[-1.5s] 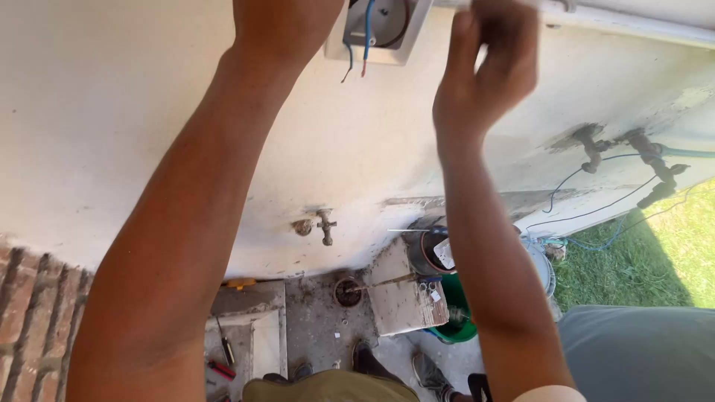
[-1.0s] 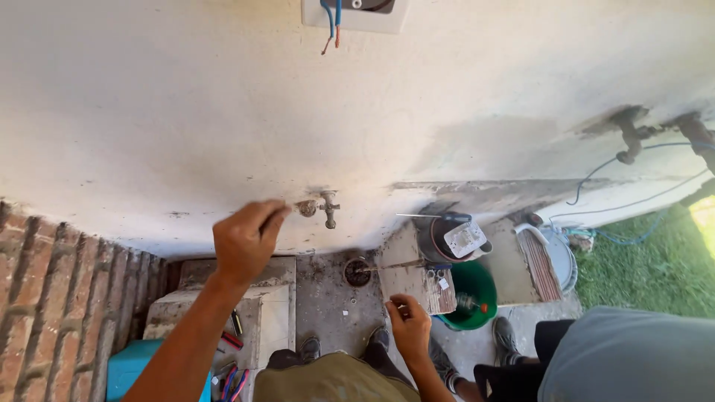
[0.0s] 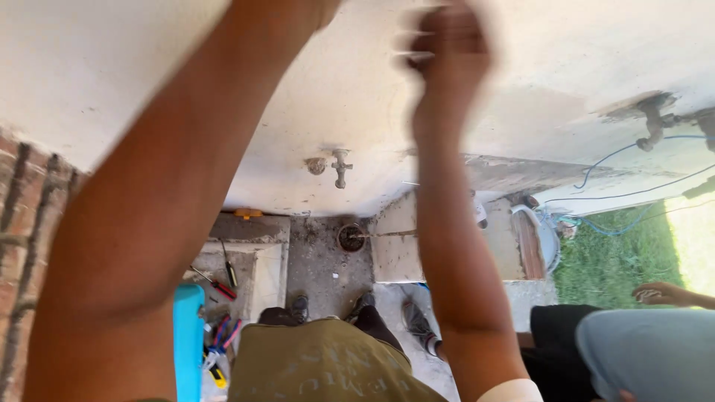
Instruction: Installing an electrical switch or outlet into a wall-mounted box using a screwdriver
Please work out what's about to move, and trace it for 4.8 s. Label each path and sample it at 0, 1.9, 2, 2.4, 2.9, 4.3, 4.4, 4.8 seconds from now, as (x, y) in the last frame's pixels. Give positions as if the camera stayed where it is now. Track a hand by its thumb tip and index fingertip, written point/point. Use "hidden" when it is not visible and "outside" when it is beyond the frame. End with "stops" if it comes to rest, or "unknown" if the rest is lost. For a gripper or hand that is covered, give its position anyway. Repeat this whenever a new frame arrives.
white electrical switch plate: (480, 209) (480, 209) (470, 222) (477, 220) (443, 216) (395, 145) (420, 112) (418, 137)
right hand: (463, 11)/(443, 30) (495, 238)/(500, 235) (473, 227)/(493, 221) (478, 221)/(484, 222) (447, 233)/(451, 214) (430, 171)/(437, 146) (431, 154)/(454, 120) (437, 164)/(443, 148)

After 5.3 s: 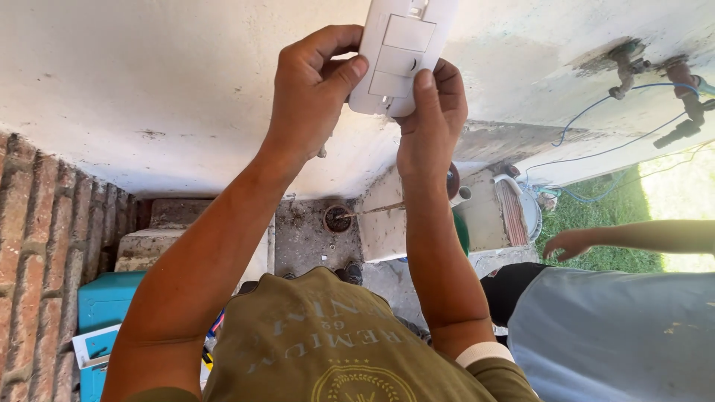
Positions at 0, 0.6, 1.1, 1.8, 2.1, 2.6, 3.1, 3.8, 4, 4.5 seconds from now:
white electrical switch plate: (401, 51) (401, 55) (393, 54) (369, 20) outside (318, 7) outside outside outside outside
left hand: (364, 63)/(375, 37) (361, 65)/(369, 38) (366, 60)/(363, 34) (409, 97)/outside (394, 49)/outside (357, 46)/outside outside outside outside outside
right hand: (425, 74)/(423, 62) (450, 73)/(433, 56) (420, 84)/(435, 58) (400, 77)/(401, 64) (386, 48)/(387, 25) outside outside outside outside outside

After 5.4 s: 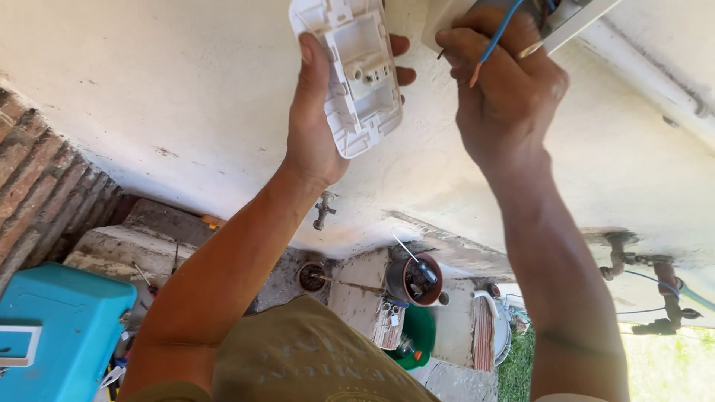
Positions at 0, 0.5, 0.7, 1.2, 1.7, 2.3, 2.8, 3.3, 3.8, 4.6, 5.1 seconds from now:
white electrical switch plate: (351, 67) (364, 55) (367, 56) (338, 120) (322, 122) (411, 139) (395, 131) (392, 130) (391, 131) stops
thin blue wire with stripped end: (445, 51) (419, 51) (418, 54) (456, 54) (456, 54) (469, 43) (472, 39) (464, 39) (457, 41) stops
left hand: (304, 44)/(380, 15) (369, 69)/(370, 9) (369, 59)/(381, 12) (262, 111)/(384, 61) (384, 44)/(396, 81) (465, 67)/(465, 75) (458, 70)/(458, 78) (452, 66)/(457, 75) stops
right hand: (470, 31)/(444, 40) (443, 27)/(426, 49) (439, 35)/(430, 52) (413, 80)/(442, 77) (411, 79)/(443, 80) (444, 96)/(454, 119) (453, 81)/(453, 83) (437, 116)/(472, 107) (450, 87)/(444, 102) (451, 93)/(437, 103) (466, 76)/(455, 99)

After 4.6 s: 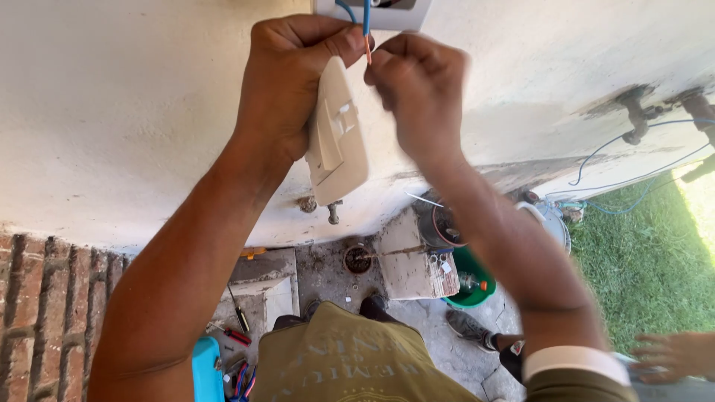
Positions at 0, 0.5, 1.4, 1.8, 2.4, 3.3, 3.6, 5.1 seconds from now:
white electrical switch plate: (337, 134) (340, 134) (242, 209) (278, 169) (292, 132) (296, 96) (295, 91) (305, 78)
thin blue wire with stripped end: (350, 13) (347, 13) (357, 35) (357, 35) (345, 53) (318, 59) (316, 59) (325, 50)
left hand: (366, 37)/(370, 37) (364, 39)/(370, 36) (220, 85)/(269, 86) (221, 218)/(283, 113) (251, 164)/(304, 80) (276, 130)/(285, 51) (275, 121)/(278, 47) (394, 107)/(251, 51)
right hand: (377, 60)/(368, 76) (378, 40)/(381, 67) (322, 278)/(325, 144) (325, 235)/(338, 153) (332, 15)/(353, 36) (318, 22)/(323, 41) (321, 25)/(323, 41) (325, 13)/(335, 30)

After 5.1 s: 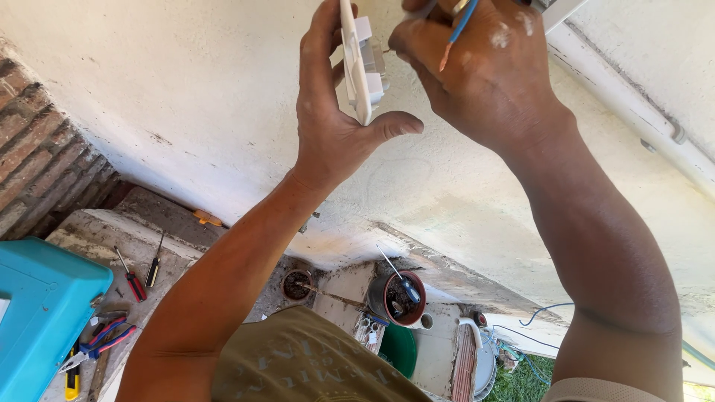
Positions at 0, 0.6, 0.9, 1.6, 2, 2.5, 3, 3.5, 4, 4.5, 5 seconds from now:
white electrical switch plate: (361, 58) (361, 60) (367, 61) (359, 61) (357, 63) (366, 56) (370, 61) (374, 69) (373, 73) (373, 84) (372, 89)
thin blue wire with stripped end: (390, 50) (392, 53) (394, 53) (391, 41) (394, 45) (403, 44) (411, 44) (420, 43) (413, 36) (406, 42) (401, 46)
left hand: (418, 131)/(332, 7) (424, 133)/(332, 9) (430, 136)/(338, 11) (425, 125)/(335, 18) (430, 118)/(370, 28) (437, 120)/(347, 9) (418, 139)/(345, 3) (382, 51)/(399, 30) (391, 33)/(380, 45) (402, 67)/(391, 73) unknown
right hand: (408, 20)/(408, 37) (413, 9)/(414, 44) (415, 15)/(421, 44) (423, 21)/(418, 45) (434, 24)/(420, 50) (417, 22)/(420, 52) (405, 33)/(423, 55) (458, 138)/(471, 128) (389, 125)/(407, 111) (374, 146)/(386, 148) (369, 257)/(362, 248)

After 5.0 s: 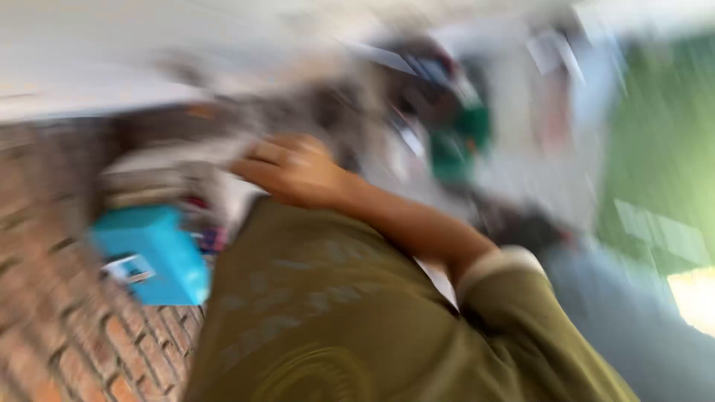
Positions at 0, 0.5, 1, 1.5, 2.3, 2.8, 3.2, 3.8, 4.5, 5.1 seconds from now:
long screwdriver with dark blue-gray handle: (411, 65) (400, 96) (430, 106) (238, 22) (193, 5) (206, 16) (209, 9) outside outside outside
right hand: (254, 179)/(238, 173) (411, 108)/(415, 82) (442, 142)/(456, 113) (243, 121)/(216, 95) (199, 52)/(115, 78) (196, 123)/(169, 43) (187, 116)/outside (129, 15)/outside outside outside

